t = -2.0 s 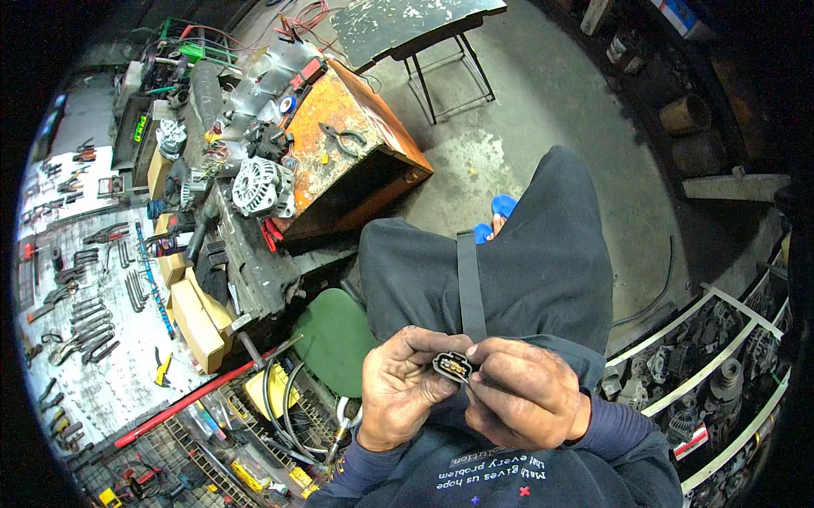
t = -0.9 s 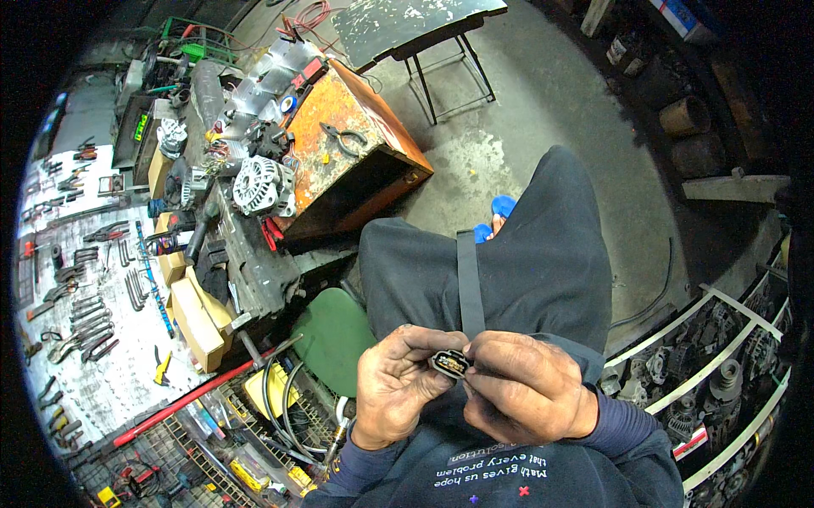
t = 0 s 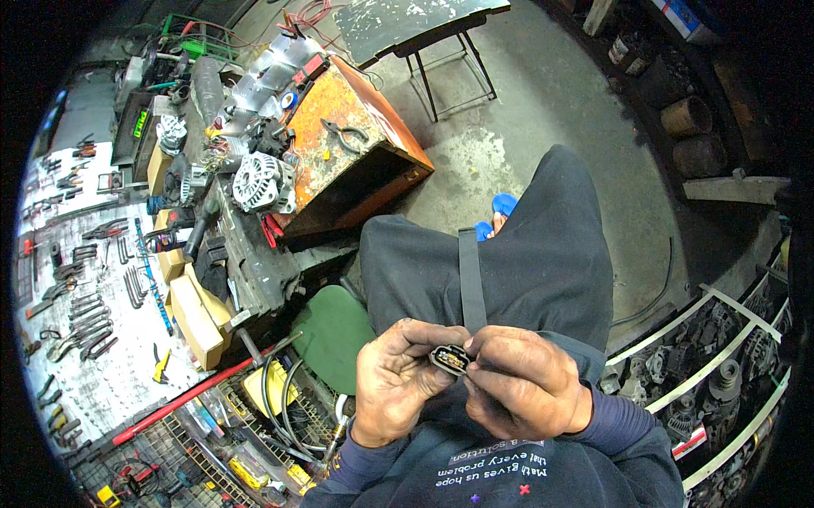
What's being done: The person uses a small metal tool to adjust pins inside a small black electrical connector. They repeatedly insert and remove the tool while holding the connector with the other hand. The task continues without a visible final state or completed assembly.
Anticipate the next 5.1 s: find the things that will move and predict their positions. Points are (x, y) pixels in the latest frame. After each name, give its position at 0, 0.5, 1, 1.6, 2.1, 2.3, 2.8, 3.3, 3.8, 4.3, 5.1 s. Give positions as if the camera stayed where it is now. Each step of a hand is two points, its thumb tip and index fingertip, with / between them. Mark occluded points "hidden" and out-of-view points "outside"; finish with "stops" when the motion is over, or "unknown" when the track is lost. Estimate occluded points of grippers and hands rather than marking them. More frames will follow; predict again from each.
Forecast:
small black electrical connector: (450, 359) (452, 361) (454, 362) (453, 356) (455, 369) (457, 379) (470, 391) (466, 390) (463, 388) (461, 384) (455, 373)
thin metal pick tool: (471, 370) (474, 370) (474, 368) (476, 366) (489, 361) (496, 366) (500, 369) (494, 367) (494, 359) (499, 357) (468, 387)
left hand: (451, 376)/(449, 330) (450, 375)/(450, 330) (454, 376)/(449, 332) (453, 370)/(450, 328) (446, 380)/(463, 338) (442, 387)/(475, 351) (440, 393)/(491, 369) (435, 387)/(487, 363) (436, 382)/(484, 364) (432, 381)/(488, 364) (429, 379)/(473, 350)
right hand: (465, 386)/(470, 368) (465, 390)/(473, 369) (466, 391)/(473, 371) (466, 383)/(469, 371) (492, 369)/(493, 351) (495, 379)/(495, 360) (500, 379)/(497, 368) (496, 379)/(490, 367) (488, 370)/(490, 358) (496, 367)/(498, 356) (476, 399)/(468, 384)

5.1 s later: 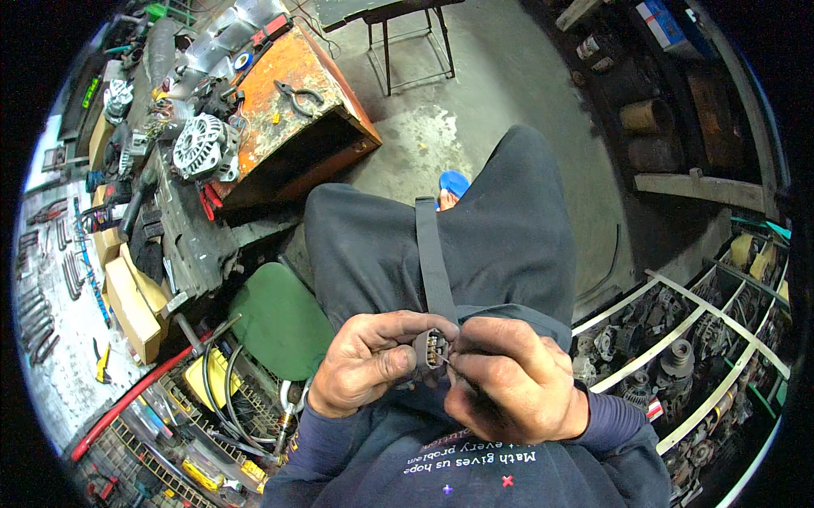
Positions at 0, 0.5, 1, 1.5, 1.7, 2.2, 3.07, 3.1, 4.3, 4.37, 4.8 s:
small black electrical connector: (431, 351) (428, 349) (430, 348) (429, 347) (428, 347) (427, 348) (425, 352) (425, 352) (404, 345) (406, 346) (416, 346)
right hand: (458, 378)/(456, 361) (454, 381)/(454, 360) (451, 378)/(452, 361) (453, 376)/(454, 359) (452, 385)/(465, 366) (446, 375)/(452, 361) (447, 381)/(461, 369) (447, 379)/(456, 367) (433, 402)/(441, 377) (431, 396)/(447, 377) (440, 376)/(458, 364)

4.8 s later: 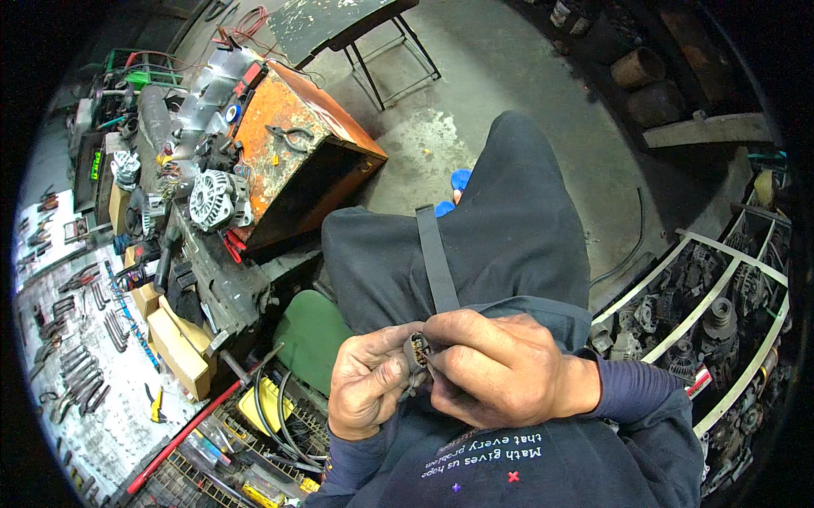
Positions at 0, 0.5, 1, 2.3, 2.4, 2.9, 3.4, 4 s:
small black electrical connector: (417, 352) (418, 356) (418, 355) (405, 359) (410, 358) (414, 359) (405, 362) (399, 364)
right hand: (438, 378)/(447, 366) (437, 390)/(448, 373) (437, 388)/(450, 373) (438, 397)/(442, 381) (437, 386)/(446, 371) (437, 382)/(449, 370) (435, 399)/(423, 373) (430, 397)/(413, 367)

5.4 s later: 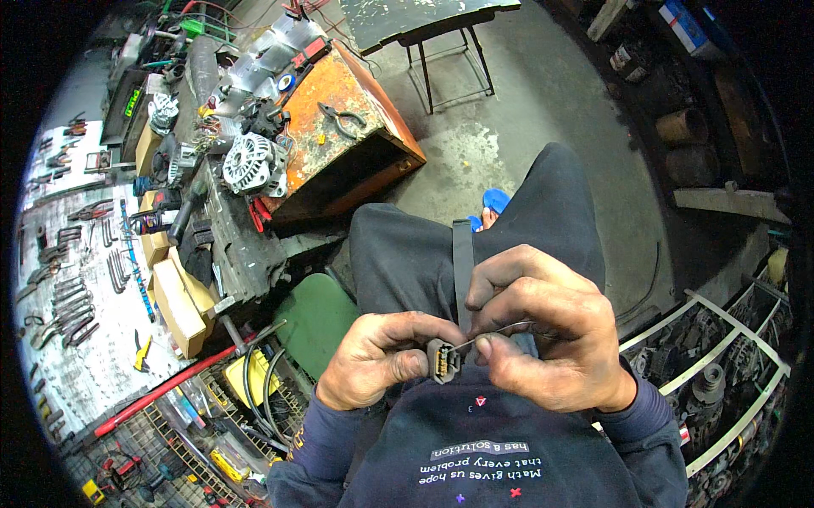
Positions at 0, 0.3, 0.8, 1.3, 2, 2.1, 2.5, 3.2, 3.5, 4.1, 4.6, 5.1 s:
thin metal pick tool: (491, 334) (492, 332) (487, 335) (486, 332) (486, 338) (487, 339) (487, 335) (486, 340) (488, 336) (499, 342) (470, 371) (471, 371)
left hand: (422, 367)/(453, 332) (427, 370)/(464, 339) (425, 364)/(460, 339) (425, 368)/(458, 343) (428, 364)/(464, 343) (426, 366)/(462, 345) (427, 367)/(462, 346) (429, 363)/(466, 343) (431, 367)/(465, 347) (426, 361)/(467, 344) (422, 365)/(457, 336) (424, 362)/(460, 331)
right hand: (489, 350)/(490, 335) (493, 347)/(493, 334) (487, 349)/(488, 332) (484, 348)/(483, 337) (483, 352)/(491, 339) (485, 353)/(492, 341) (485, 349)/(487, 340) (485, 355)/(492, 342) (485, 351)/(491, 342) (493, 350)/(500, 338) (468, 389)/(489, 373) (478, 385)/(485, 380)

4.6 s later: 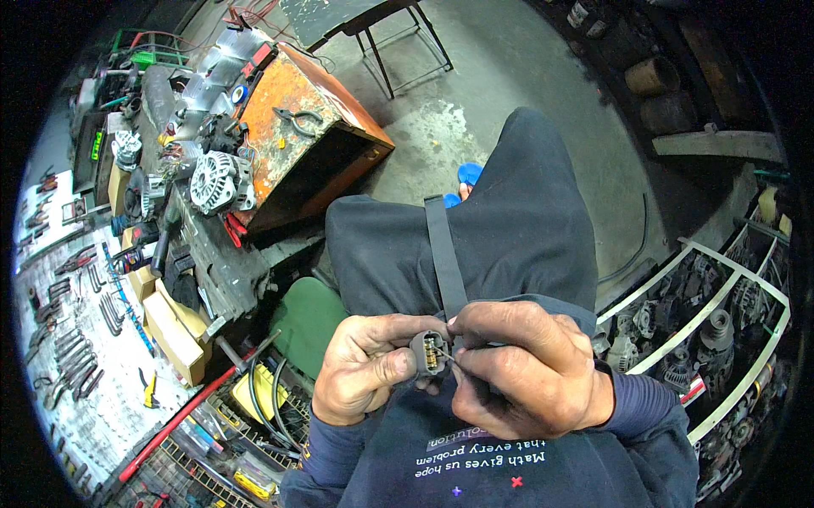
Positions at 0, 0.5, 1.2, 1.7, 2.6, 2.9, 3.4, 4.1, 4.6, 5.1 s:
small black electrical connector: (429, 353) (430, 348) (431, 347) (424, 347) (176, 360) (358, 226) (413, 329) (409, 321) (407, 312) (412, 319)
thin metal pick tool: (454, 361) (455, 361) (445, 352) (480, 330) (551, 279) (553, 249) (439, 340) (424, 335) hidden hidden
left hand: (403, 361)/(440, 323) (406, 356)/(443, 317) (411, 354)/(443, 313) (408, 356)/(438, 313) (216, 356)/(242, 318) (355, 236)/(354, 202) (396, 347)/(410, 291) (397, 340)/(409, 289) (393, 335)/(408, 283) (402, 334)/(413, 286)
right hand: (456, 380)/(474, 361) (467, 374)/(470, 369) (450, 381)/(473, 370) (462, 395)/(442, 366) (533, 289)/(548, 278) (544, 269)/(555, 265) (439, 357)/(450, 336) (434, 348)/(432, 330) (431, 366)/(433, 333) (432, 342)/(450, 320)

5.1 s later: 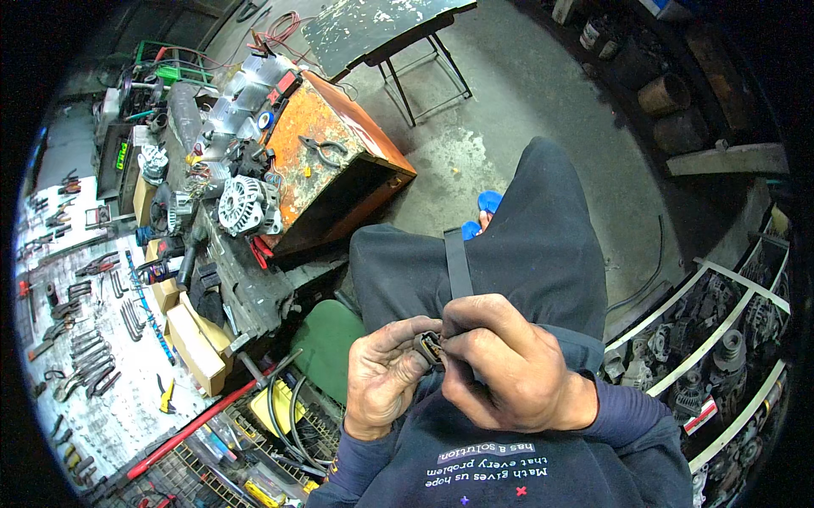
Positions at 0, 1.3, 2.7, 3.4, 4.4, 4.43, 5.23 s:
small black electrical connector: (429, 348) (441, 361) (433, 306) (431, 348) (433, 350) (432, 347) (438, 362)
thin metal pick tool: hidden (458, 354) (536, 282) (447, 354) (449, 354) (448, 351) (515, 331)
left hand: (419, 362)/(431, 318) (429, 369)/(444, 331) (428, 311)/(432, 274) (413, 362)/(431, 317) (418, 364)/(432, 320) (418, 362)/(432, 318) (421, 378)/(437, 336)
right hand: (445, 370)/(461, 351) (462, 369)/(472, 345) (519, 294)/(530, 282) (449, 369)/(464, 354) (451, 370)/(471, 356) (450, 369)/(470, 355) (505, 338)/(515, 325)

